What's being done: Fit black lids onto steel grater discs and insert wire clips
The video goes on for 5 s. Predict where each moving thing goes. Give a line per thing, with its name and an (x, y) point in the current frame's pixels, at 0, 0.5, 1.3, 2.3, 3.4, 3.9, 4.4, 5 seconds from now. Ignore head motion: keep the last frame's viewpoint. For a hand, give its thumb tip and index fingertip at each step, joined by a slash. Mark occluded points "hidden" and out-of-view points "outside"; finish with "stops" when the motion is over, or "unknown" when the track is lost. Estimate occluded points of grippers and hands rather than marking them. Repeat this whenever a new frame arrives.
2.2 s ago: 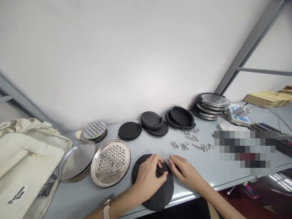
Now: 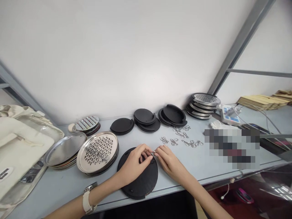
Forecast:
small metal wire clip: (153, 153) (154, 153) (155, 157) (154, 157) (155, 159) stops
left hand: (151, 155)/(152, 155) (152, 151)/(152, 155) (153, 163)/(160, 157) (153, 162)/(159, 158) (153, 163)/(158, 162) stops
right hand: (157, 154)/(155, 159) (157, 156)/(157, 161) (158, 161)/(161, 169) (157, 160)/(160, 168) (156, 162)/(163, 170) (156, 162)/(164, 169) (157, 162)/(163, 170) (157, 162)/(163, 171)

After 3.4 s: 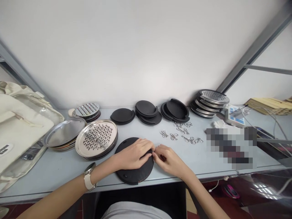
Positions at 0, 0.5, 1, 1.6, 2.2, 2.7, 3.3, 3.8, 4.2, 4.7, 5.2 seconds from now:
left hand: (151, 154)/(156, 154) (150, 155)/(155, 155) (150, 155)/(155, 153) (150, 156)/(156, 153) (150, 155)/(156, 153) (150, 154)/(155, 155) (150, 153)/(154, 153) (150, 150)/(154, 152) (150, 150)/(154, 152) (150, 150)/(154, 151) (149, 148)/(153, 150)

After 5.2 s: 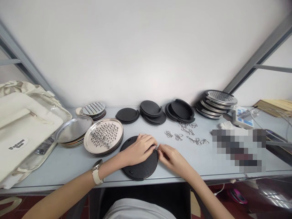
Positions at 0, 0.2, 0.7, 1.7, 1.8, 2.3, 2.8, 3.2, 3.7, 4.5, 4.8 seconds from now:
right hand: (160, 152)/(163, 157) (159, 151)/(160, 151) (159, 152)/(161, 156) (159, 150)/(159, 155) (159, 151)/(161, 157) (160, 153)/(162, 156) (160, 153)/(161, 156) (160, 152)/(160, 156) (160, 151)/(159, 156) (160, 154)/(162, 159) (160, 155)/(163, 160)

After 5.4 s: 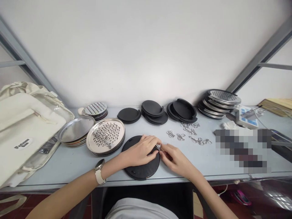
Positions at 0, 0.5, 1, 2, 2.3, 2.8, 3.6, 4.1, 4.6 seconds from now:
right hand: (161, 153)/(161, 157) (161, 152)/(164, 160) (161, 152)/(163, 159) (162, 153)/(166, 158) (162, 151)/(167, 158) (161, 150)/(163, 158) (161, 150)/(164, 157) (162, 148)/(163, 154) (161, 149)/(156, 150)

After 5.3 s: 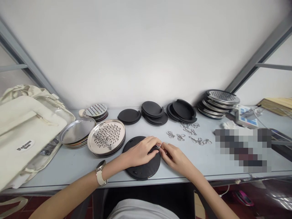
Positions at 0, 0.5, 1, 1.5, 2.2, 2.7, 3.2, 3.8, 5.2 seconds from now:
right hand: (161, 150)/(164, 156) (162, 150)/(164, 155) (164, 148)/(167, 154) (162, 146)/(163, 150) (160, 148)/(160, 155) (161, 150)/(164, 158) stops

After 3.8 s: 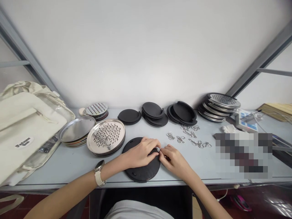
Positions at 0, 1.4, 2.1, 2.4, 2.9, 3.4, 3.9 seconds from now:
right hand: (161, 153)/(165, 162) (162, 153)/(164, 160) (160, 152)/(159, 156) (160, 152)/(160, 158) (161, 153)/(162, 160) (161, 154)/(164, 162) (161, 156)/(165, 161)

